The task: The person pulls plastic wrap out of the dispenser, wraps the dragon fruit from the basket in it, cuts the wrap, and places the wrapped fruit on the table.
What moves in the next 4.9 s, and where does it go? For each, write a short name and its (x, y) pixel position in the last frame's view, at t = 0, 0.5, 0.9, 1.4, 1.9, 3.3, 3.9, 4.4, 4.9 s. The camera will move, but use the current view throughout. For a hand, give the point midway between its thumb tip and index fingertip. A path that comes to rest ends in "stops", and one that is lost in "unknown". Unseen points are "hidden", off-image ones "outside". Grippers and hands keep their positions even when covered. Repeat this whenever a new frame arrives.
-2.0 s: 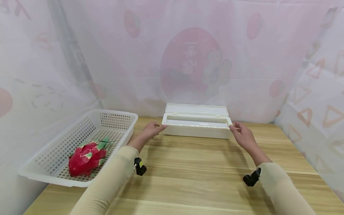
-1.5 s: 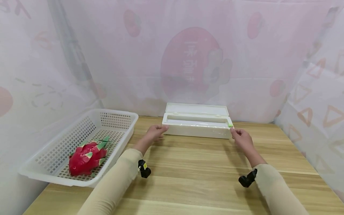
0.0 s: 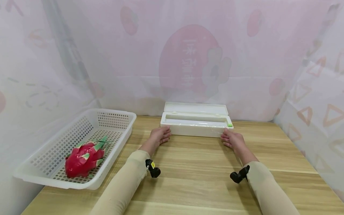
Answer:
clear plastic wrap sheet: (196, 126) (196, 126) (196, 127) (197, 126) (197, 125) (197, 124) (198, 123) (198, 121) (199, 118)
left hand: (165, 127) (164, 127) (165, 126) (166, 124) (165, 124) (164, 122) (164, 121) (163, 116) (164, 112)
right hand: (219, 130) (218, 130) (217, 131) (217, 131) (218, 130) (220, 126) (223, 126) (225, 121) (228, 116)

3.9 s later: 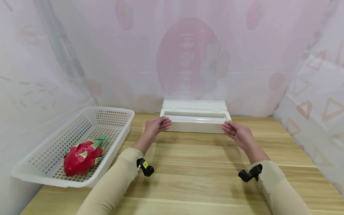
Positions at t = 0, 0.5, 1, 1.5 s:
clear plastic wrap sheet: (197, 119) (197, 117) (197, 115) (199, 112)
left hand: (163, 118) (162, 113) (162, 109) (162, 104)
right hand: (221, 122) (224, 117) (227, 112) (230, 108)

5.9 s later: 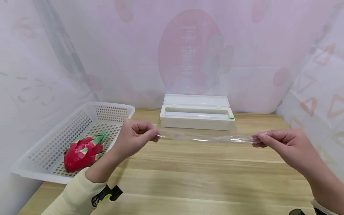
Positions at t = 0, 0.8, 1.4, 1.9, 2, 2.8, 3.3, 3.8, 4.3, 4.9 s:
clear plastic wrap sheet: (202, 130) (200, 143) (198, 153) (197, 155) (197, 155) (197, 156) stops
left hand: (154, 134) (155, 159) (154, 173) (151, 176) (151, 177) (153, 181) (161, 172) (160, 172) (159, 173) (156, 169)
right hand: (251, 138) (240, 161) (231, 179) (231, 186) (232, 188) (229, 181) (223, 173) stops

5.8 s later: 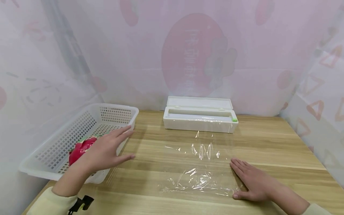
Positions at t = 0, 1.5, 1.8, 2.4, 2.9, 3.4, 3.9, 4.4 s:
red and green dragon fruit: (85, 153) (85, 153) (86, 154) (86, 154) (86, 154) (86, 145) (88, 132) (87, 127)
left hand: (130, 143) (90, 141) (91, 144) (91, 147) (91, 146) (90, 140) (92, 132) (91, 126)

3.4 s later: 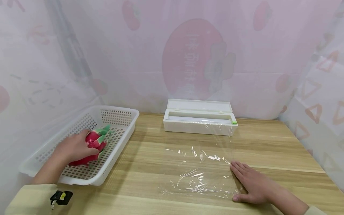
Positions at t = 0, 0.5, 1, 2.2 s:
red and green dragon fruit: (88, 147) (90, 133) (89, 129) (101, 128)
left hand: (91, 142) (93, 134) (93, 128) (105, 129)

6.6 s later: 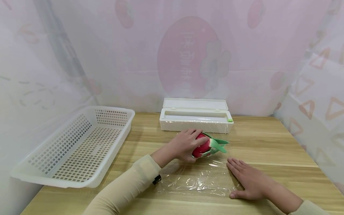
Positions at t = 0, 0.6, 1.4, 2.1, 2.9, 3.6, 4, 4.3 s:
left hand: (198, 148) (197, 147) (198, 146) (199, 144) (198, 142) (190, 143) (179, 153) (172, 162)

